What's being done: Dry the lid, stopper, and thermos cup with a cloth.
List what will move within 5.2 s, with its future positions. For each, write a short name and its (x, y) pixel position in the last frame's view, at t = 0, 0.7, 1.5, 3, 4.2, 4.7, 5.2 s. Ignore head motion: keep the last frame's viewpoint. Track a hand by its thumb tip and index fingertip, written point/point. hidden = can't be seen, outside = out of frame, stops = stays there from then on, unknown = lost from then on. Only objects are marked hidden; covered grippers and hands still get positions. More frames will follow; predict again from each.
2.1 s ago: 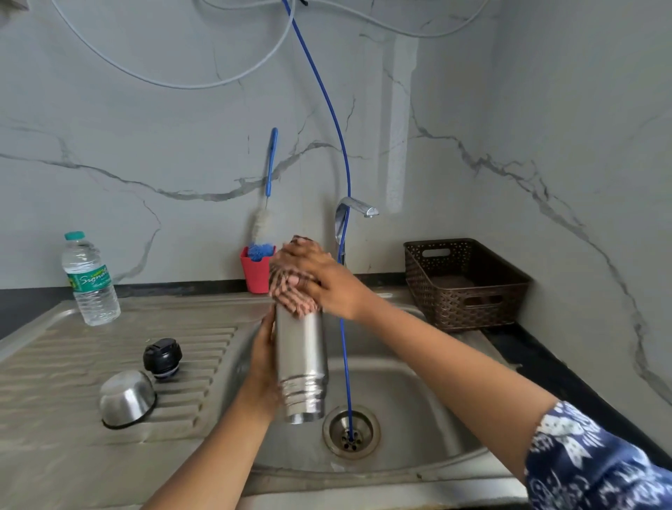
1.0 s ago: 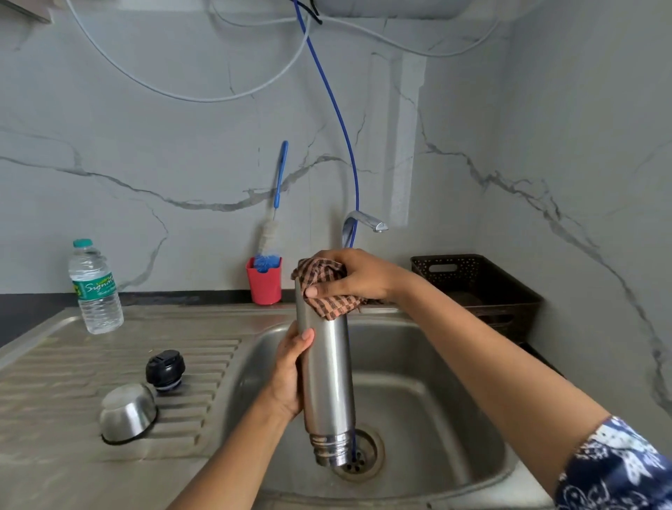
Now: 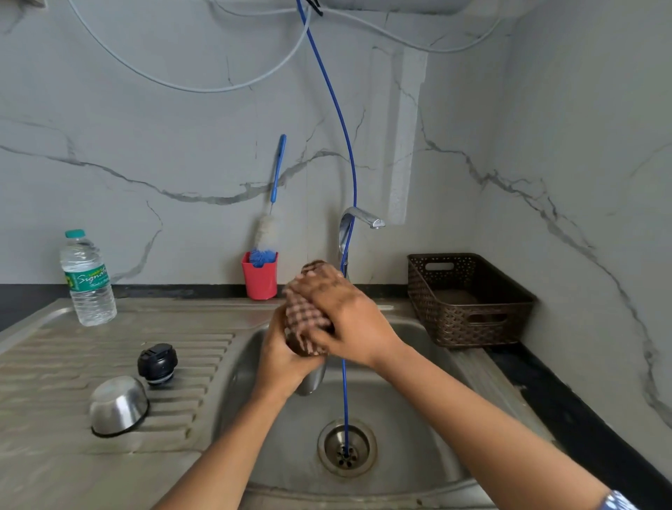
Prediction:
stainless steel thermos flask: (311, 363) (306, 320) (304, 303) (196, 282) (43, 327) (50, 327) (50, 327)
brown checkered cloth: (308, 313) (366, 336) (355, 354) (327, 282) (288, 346) (283, 344) (329, 329)
left hand: (334, 352)/(308, 310) (325, 338)/(289, 293) (317, 321)/(286, 280) (221, 301)/(190, 276) (86, 335)/(28, 324) outside (313, 329)/(318, 324)
right hand: (302, 324)/(293, 285) (375, 298)/(361, 315) (360, 311)/(332, 329) (337, 241)/(328, 250) (302, 307)/(278, 324) (301, 308)/(281, 315) (345, 293)/(328, 300)

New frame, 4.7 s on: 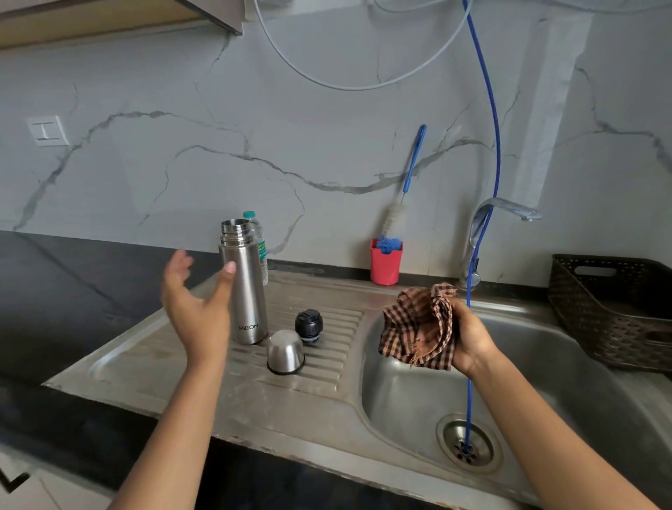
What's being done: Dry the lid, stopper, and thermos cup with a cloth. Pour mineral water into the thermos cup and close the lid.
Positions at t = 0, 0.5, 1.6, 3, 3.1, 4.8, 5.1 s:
brown checkered cloth: (419, 327) (477, 318) (488, 324) (661, 272) (656, 281) hidden hidden
left hand: (234, 266)/(185, 252) (460, 315)/(464, 312) (437, 280)/(446, 281) (586, 301)/(586, 290) (583, 303)/(586, 288) (194, 281)/(193, 272) (210, 324)/(190, 308)
right hand: (441, 295)/(418, 299) (500, 285)/(476, 289) (559, 323)/(560, 323) (661, 231)/(667, 238) (649, 241)/(661, 252) (336, 264)/(334, 264) (275, 261)/(285, 252)

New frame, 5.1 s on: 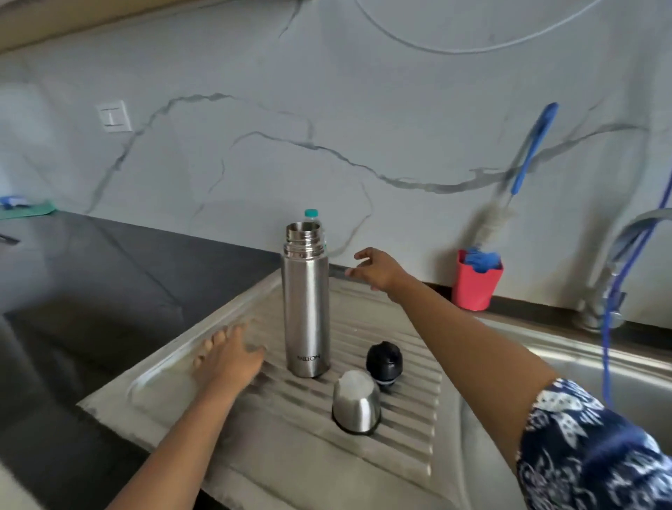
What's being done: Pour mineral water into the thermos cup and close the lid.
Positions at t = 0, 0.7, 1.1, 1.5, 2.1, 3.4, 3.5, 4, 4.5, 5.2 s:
clear plastic water bottle with green label: (318, 247) (320, 245) (359, 221) (545, 255) outside outside outside outside outside (391, 328)
teal bottle cap: (311, 212) (311, 214) (362, 161) (562, 145) outside outside outside outside outside (448, 441)
left hand: (264, 343)/(243, 320) (264, 347)/(248, 328) (264, 350)/(247, 336) (320, 296)/(317, 267) outside outside outside outside outside/(671, 414) (427, 404)/(398, 347)
right hand: (344, 273)/(355, 261) (310, 240)/(318, 241) (339, 221)/(368, 198) (507, 245)/(527, 213) outside outside outside outside outside (453, 463)/(466, 445)

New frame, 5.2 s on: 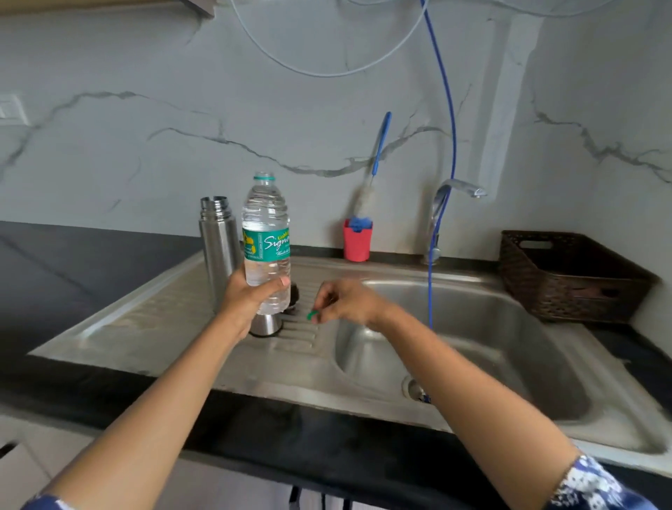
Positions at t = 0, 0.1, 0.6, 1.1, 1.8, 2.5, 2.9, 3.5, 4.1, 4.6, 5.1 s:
stainless steel thermos flask: (220, 252) (220, 252) (220, 252) (220, 252) (220, 252) (229, 248) (320, 212) (429, 308) (419, 317) (411, 321) (409, 322)
clear plastic water bottle with green label: (267, 245) (254, 249) (246, 267) (270, 276) (288, 246) (315, 249) (402, 230) (514, 287) (508, 285) (506, 279) (502, 272)
teal bottle cap: (312, 314) (294, 341) (279, 365) stops
left hand: (292, 287)/(279, 264) (277, 290)/(267, 268) (270, 304)/(262, 283) (290, 313)/(282, 289) (257, 252)/(245, 242) (250, 236)/(219, 218) (344, 207)/(320, 181) (456, 312)/(434, 277) (446, 323)/(428, 286) (438, 326)/(421, 290) (435, 325)/(419, 290)
right hand: (315, 326)/(319, 311) (297, 352)/(298, 335) (282, 309)/(281, 285) (246, 247)/(260, 228) (269, 226)/(277, 201) (291, 230)/(302, 207) (386, 210)/(397, 185) (483, 281)/(488, 243) (478, 295)/(466, 249) (478, 294)/(457, 251) (476, 278)/(450, 248)

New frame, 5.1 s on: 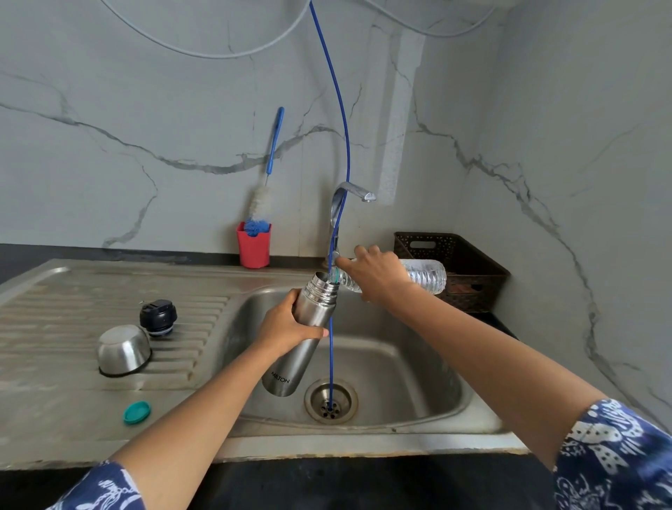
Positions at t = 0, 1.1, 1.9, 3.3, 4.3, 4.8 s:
clear plastic water bottle with green label: (388, 276) (384, 260) (380, 253) (375, 241) (360, 225) (349, 220)
right hand: (366, 283)/(341, 254) (363, 270)/(332, 250) (359, 266)/(328, 248) (353, 265)/(325, 248) (349, 259)/(324, 252) (351, 260)/(324, 255)

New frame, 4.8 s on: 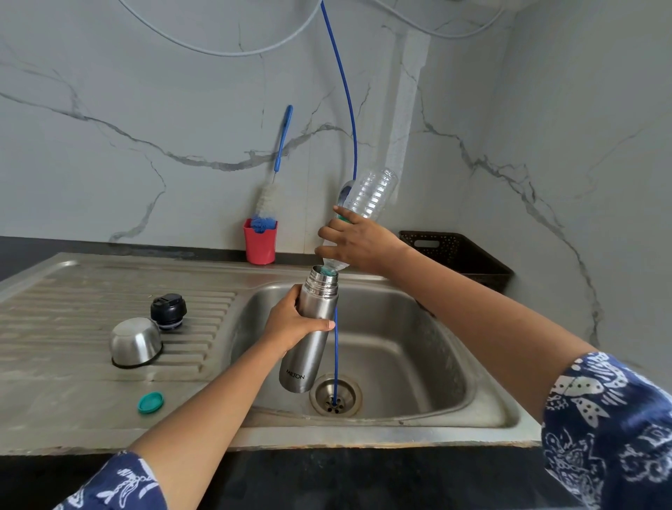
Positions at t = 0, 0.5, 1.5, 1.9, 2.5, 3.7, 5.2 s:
stainless steel thermos flask: (310, 329) (310, 329) (309, 328) (308, 322) (249, 255) (49, 276) (23, 284)
clear plastic water bottle with green label: (358, 218) (350, 205) (353, 211) (374, 257) (338, 271) (249, 296) (142, 290)
left hand: (336, 328)/(318, 296) (335, 328)/(318, 297) (333, 325)/(316, 294) (330, 318)/(312, 288) (272, 247)/(249, 219) (83, 260)/(41, 231) (156, 336)/(143, 302)
right hand: (359, 257)/(332, 252) (349, 234)/(318, 230) (350, 244)/(321, 235) (344, 272)/(341, 231) (319, 251)/(335, 234) (227, 280)/(245, 256) (127, 261)/(156, 241)

